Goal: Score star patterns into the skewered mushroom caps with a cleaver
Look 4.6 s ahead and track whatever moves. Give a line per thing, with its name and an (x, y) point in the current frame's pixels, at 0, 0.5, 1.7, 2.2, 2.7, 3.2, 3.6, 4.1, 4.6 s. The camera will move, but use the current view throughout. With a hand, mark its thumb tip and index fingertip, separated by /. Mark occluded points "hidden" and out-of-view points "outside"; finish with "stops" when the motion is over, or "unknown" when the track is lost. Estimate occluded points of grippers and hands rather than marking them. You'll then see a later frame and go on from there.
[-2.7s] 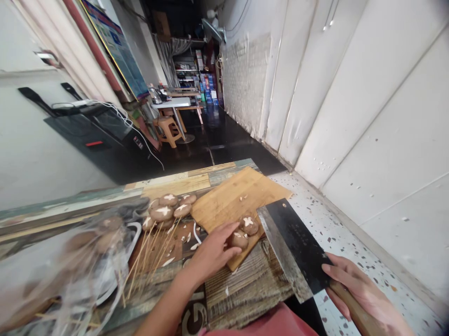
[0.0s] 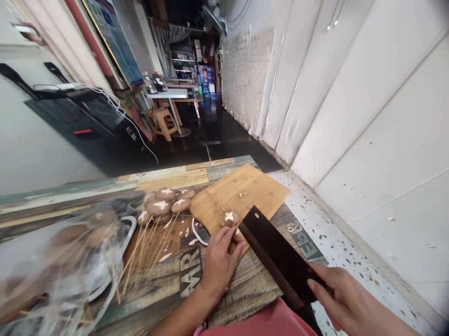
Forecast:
cleaver with wooden handle: (282, 259) (277, 250) (271, 243) (274, 258) (260, 266) (260, 264) (256, 264) (275, 252) (286, 249)
left hand: (241, 241)/(237, 228) (236, 239)/(237, 225) (235, 240)/(236, 227) (235, 241)/(235, 230) (238, 247)/(238, 244) (235, 247)/(234, 231) (236, 246)/(237, 242) (239, 243)/(240, 233) (239, 243)/(240, 231)
right hand: (303, 279)/(311, 297) (297, 264)/(304, 273) (290, 254)/(297, 262) (304, 287)/(290, 282) (302, 306)/(284, 280) (304, 308)/(283, 280) (297, 306)/(278, 277) (311, 285)/(299, 290) (310, 260)/(319, 277)

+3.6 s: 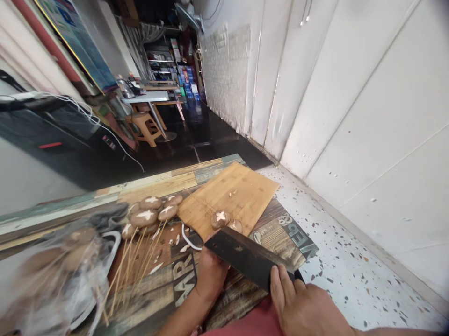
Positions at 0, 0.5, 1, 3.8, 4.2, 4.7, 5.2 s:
cleaver with wooden handle: (249, 260) (265, 246) (276, 242) (282, 250) (273, 249) stops
left hand: (229, 246)/(230, 241) (231, 243)/(232, 233) (232, 243)/(231, 231) unknown
right hand: (290, 295)/(271, 270) (300, 273)/(290, 280) (299, 249)/(308, 264) (301, 260)/(302, 274) (290, 258)/(298, 264) (290, 249)/(296, 258) (291, 258)/(296, 264)

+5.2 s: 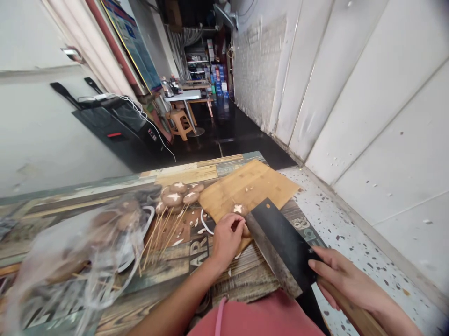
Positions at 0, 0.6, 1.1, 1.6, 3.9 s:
cleaver with wooden handle: (284, 248) (288, 253) (287, 255) (286, 253) (266, 213)
left hand: (242, 220)/(245, 224) (242, 221)/(246, 218) (242, 220)/(246, 221) (243, 220)/(247, 222) (219, 223)/(222, 226)
right hand: (302, 262)/(308, 270) (309, 265)/(314, 275) (310, 265)/(306, 255) (304, 264)/(296, 259) (278, 221)/(286, 233)

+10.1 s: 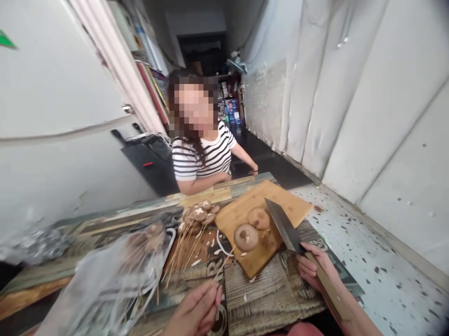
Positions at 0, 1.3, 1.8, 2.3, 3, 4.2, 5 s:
cleaver with wooden handle: (289, 233) hidden (283, 236) (291, 234) (288, 259) (289, 258) (283, 264)
left hand: (221, 282)/(218, 297) (257, 229)/(256, 216) (255, 230)/(255, 216) (255, 237)/(251, 218) (249, 241)/(248, 230) (249, 241)/(249, 230) (251, 243)/(252, 236)

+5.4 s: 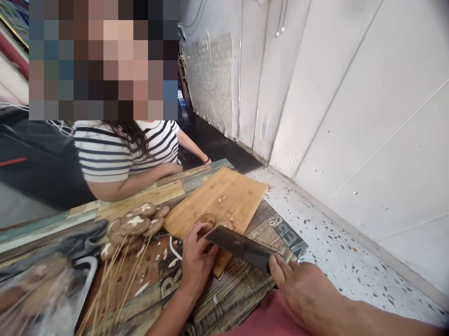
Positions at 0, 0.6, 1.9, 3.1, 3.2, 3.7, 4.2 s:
cleaver with wooden handle: (244, 249) (240, 252) (257, 230) (254, 236) (256, 237) (268, 232) (269, 228)
left hand: (215, 239)/(217, 233) (213, 240)/(210, 226) (221, 236)/(213, 225) (220, 239)/(214, 227) (220, 238)/(214, 227) (225, 229)/(222, 223) (220, 219)/(221, 224)
right hand: (289, 279)/(270, 259) (281, 279)/(263, 259) (273, 232)/(279, 239) (271, 236)/(275, 243) (272, 235)/(277, 244) (284, 231)/(283, 233) (284, 231)/(286, 235)

